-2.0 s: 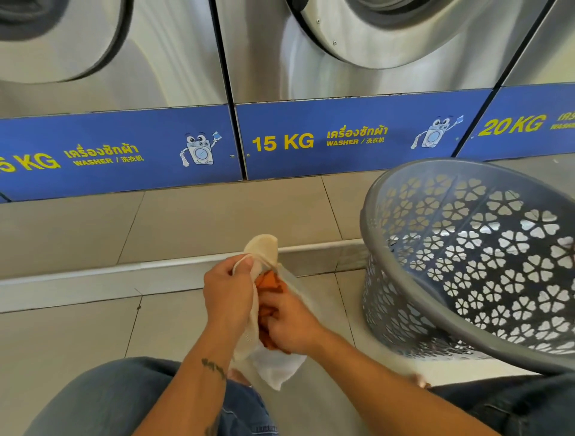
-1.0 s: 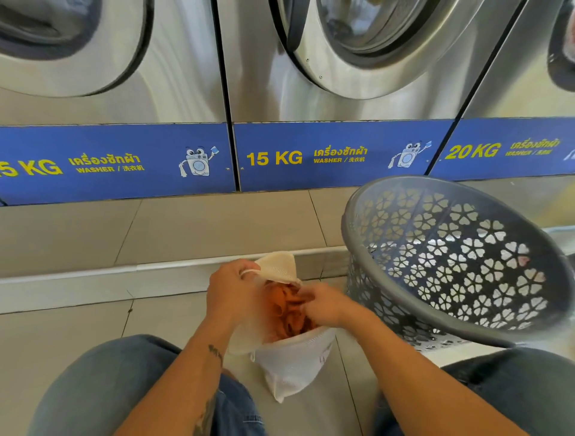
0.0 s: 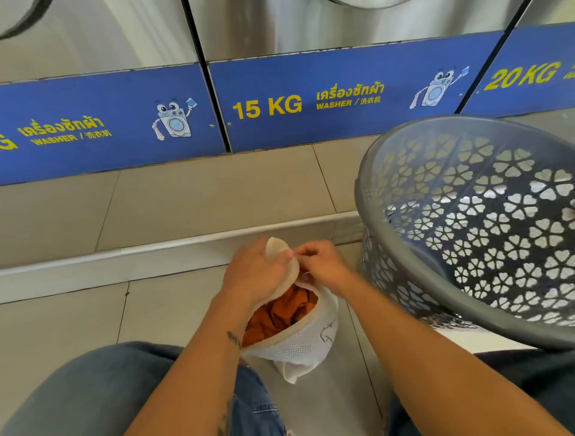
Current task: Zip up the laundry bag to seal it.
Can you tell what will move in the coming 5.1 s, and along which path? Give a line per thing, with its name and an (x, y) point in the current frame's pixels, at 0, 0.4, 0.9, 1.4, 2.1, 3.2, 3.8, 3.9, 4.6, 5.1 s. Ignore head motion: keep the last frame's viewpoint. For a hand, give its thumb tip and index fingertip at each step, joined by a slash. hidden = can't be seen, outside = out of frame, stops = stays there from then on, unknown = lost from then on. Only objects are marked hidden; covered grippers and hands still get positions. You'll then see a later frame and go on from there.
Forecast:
white mesh laundry bag: (295, 331) (303, 333) (280, 314) (280, 317) (282, 303) (291, 325) (286, 309) (280, 304) (294, 317) (295, 367)
orange clothing: (280, 315) (282, 330) (287, 332) (298, 330) (284, 317) hidden hidden hidden hidden hidden
left hand: (289, 249)/(273, 240) (295, 265)/(294, 268) (285, 248)/(286, 262) (290, 257)/(293, 261) (291, 273)/(284, 264) (291, 282)/(298, 303) (283, 278)/(288, 276) (292, 309)/(284, 275) (277, 305)/(291, 307) (283, 297)/(297, 301)
right hand: (294, 258)/(287, 260) (302, 263)/(298, 269) (311, 251)/(308, 257) (300, 266)/(297, 267) (302, 287)/(300, 289) (303, 293)/(298, 295) (302, 294)/(295, 293) (298, 291)/(293, 285) (301, 304)/(303, 289) (299, 316)/(298, 307)

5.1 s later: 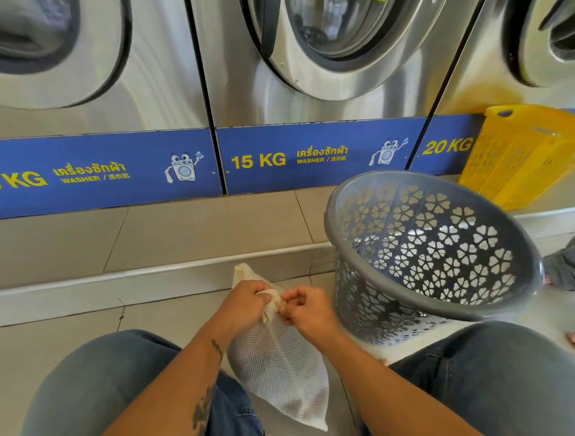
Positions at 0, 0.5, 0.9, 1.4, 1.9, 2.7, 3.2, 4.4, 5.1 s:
white mesh laundry bag: (277, 351) (278, 345) (279, 344) (278, 344) (273, 339) (276, 338) stops
left hand: (268, 295)/(279, 298) (269, 280)/(264, 278) (268, 293)/(267, 298) (272, 301)/(275, 309) (257, 295)/(263, 299) (274, 297)/(267, 284) (270, 295)/(272, 286) (274, 302)/(283, 292) (277, 301)/(288, 298)
right hand: (281, 311)/(280, 303) (283, 299)/(287, 301) (282, 292)/(286, 292) (282, 303)/(283, 303) (276, 299)/(282, 298) (280, 298)/(286, 296) (275, 303)/(281, 302) (286, 296)/(288, 300) (285, 303)/(285, 302)

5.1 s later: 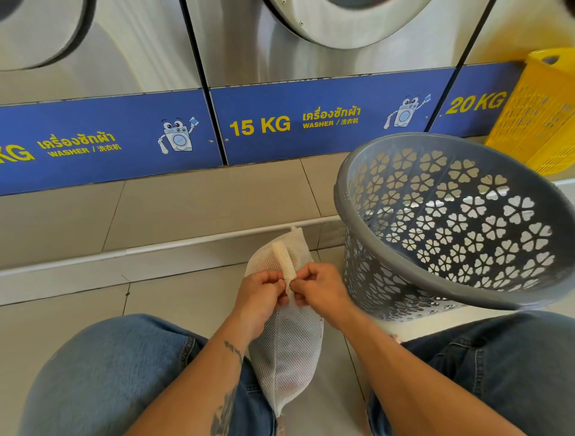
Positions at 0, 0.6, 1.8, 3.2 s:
white mesh laundry bag: (285, 324) (284, 325) (288, 320) (257, 305)
left hand: (283, 283)/(294, 280) (279, 283)/(285, 281) (274, 275)/(273, 281) (252, 301)/(233, 286)
right hand: (291, 285)/(292, 284) (288, 286)/(288, 283) (312, 272)/(311, 274) (267, 297)/(293, 276)

